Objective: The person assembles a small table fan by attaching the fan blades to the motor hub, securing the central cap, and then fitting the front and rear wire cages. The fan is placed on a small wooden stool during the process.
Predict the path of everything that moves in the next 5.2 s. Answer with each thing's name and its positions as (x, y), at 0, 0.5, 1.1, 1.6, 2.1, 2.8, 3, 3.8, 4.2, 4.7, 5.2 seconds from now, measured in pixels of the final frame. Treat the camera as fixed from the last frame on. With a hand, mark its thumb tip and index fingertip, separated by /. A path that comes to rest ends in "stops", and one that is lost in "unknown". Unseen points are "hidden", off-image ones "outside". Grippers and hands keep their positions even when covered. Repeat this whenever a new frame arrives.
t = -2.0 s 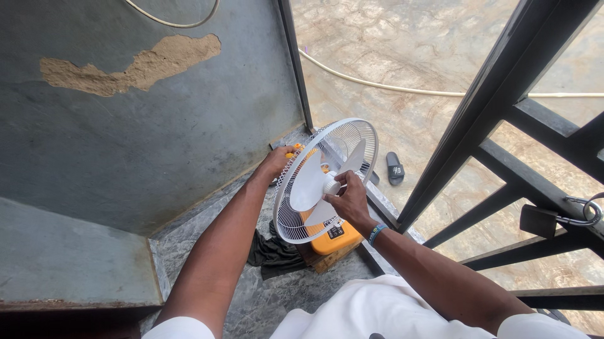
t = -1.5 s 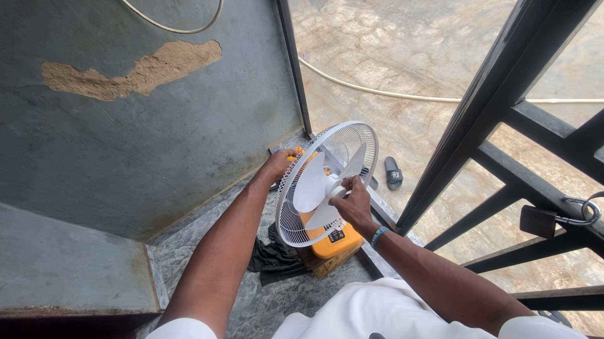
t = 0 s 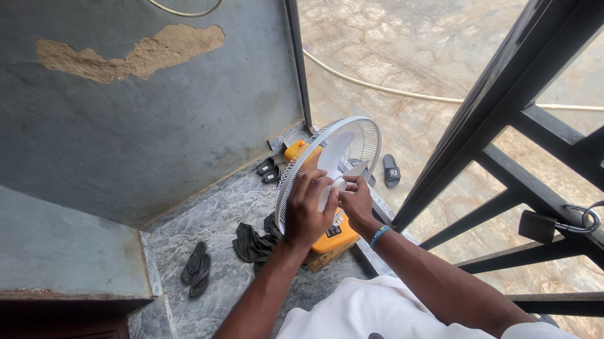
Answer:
left hand: (335, 190)/(328, 178) (323, 194)/(310, 175) (330, 193)/(321, 186) (328, 193)/(319, 185) (326, 190)/(317, 184) (325, 191)/(319, 185) stops

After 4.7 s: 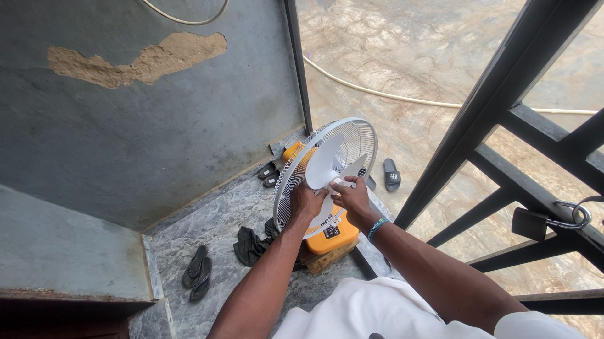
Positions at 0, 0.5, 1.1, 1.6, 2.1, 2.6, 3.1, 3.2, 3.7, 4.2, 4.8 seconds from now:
round white fan cap: (336, 185) (335, 185) (334, 184) (334, 184) (335, 183) (335, 185) (347, 192) (349, 189) (370, 152) (448, 115) (431, 163)
white three-blade fan propeller: (330, 181) (330, 181) (329, 180) (329, 179) (329, 180) (329, 179) (334, 181) (333, 181) (374, 206) stops
left hand: (327, 192)/(320, 186) (326, 192)/(319, 187) (326, 191)/(318, 186) (326, 191)/(318, 184) (326, 189)/(318, 184) (326, 189)/(318, 184) (336, 200)/(311, 183) (338, 198)/(304, 179) (366, 164)/(360, 153) (421, 136)/(422, 110) (415, 208)/(405, 124)
right hand: (333, 185)/(345, 180) (331, 182)/(338, 187) (334, 183)/(342, 181) (329, 182)/(334, 193) (331, 187)/(341, 183) (330, 186)/(337, 182) (347, 188)/(351, 182) (348, 182)/(351, 178) (383, 137)/(374, 147) (500, 92)/(484, 92) (496, 149)/(471, 136)

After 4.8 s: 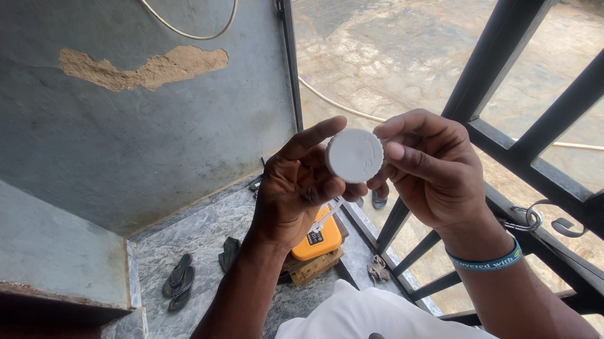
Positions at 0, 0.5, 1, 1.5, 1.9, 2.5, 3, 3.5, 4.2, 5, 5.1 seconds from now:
round white fan cap: (355, 155) (341, 164) (346, 158) (346, 156) (338, 157) (335, 156) (327, 153) (322, 149) (336, 163) (332, 183) (327, 185)
left hand: (339, 188)/(338, 125) (335, 197)/(332, 128) (341, 190)/(337, 124) (338, 186)/(337, 126) (329, 186)/(331, 129) (328, 182)/(328, 132) (322, 175)/(319, 133) (318, 174)/(315, 127) (339, 182)/(331, 151) (292, 165)/(265, 134) (292, 168)/(273, 142)
right hand: (401, 146)/(383, 135) (390, 166)/(388, 150) (385, 190)/(370, 166) (369, 193)/(337, 181) (443, 154)/(387, 190) (419, 126)/(373, 150) (353, 146)/(320, 133) (391, 134)/(360, 119) (327, 175)/(332, 143) (328, 190)/(336, 175) (324, 193)/(331, 180)

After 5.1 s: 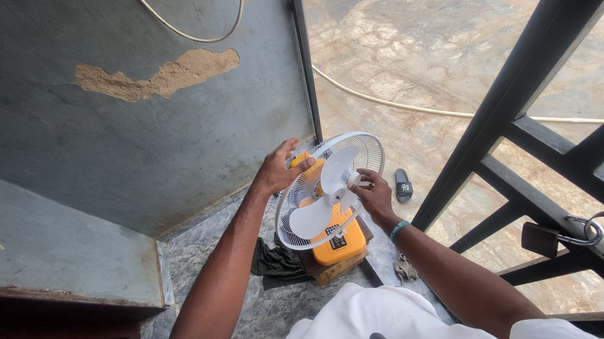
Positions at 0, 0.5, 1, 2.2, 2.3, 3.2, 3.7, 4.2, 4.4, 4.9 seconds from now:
round white fan cap: (352, 178) (341, 195) (337, 194) (336, 192) stops
left hand: (316, 164)/(294, 137) (318, 168)/(310, 154) (320, 166)/(295, 135) (326, 196)/(321, 186) (326, 196)/(321, 183) (327, 193)/(322, 187) (326, 196)/(320, 188) stops
right hand: (349, 187)/(356, 172) (338, 204)/(347, 192) (332, 203)/(342, 189) (329, 200)/(342, 189) (328, 199)/(341, 188) (332, 191)/(341, 188) (331, 193)/(339, 191) (331, 195)/(340, 192) (332, 195)/(340, 192) (325, 197)/(336, 189)

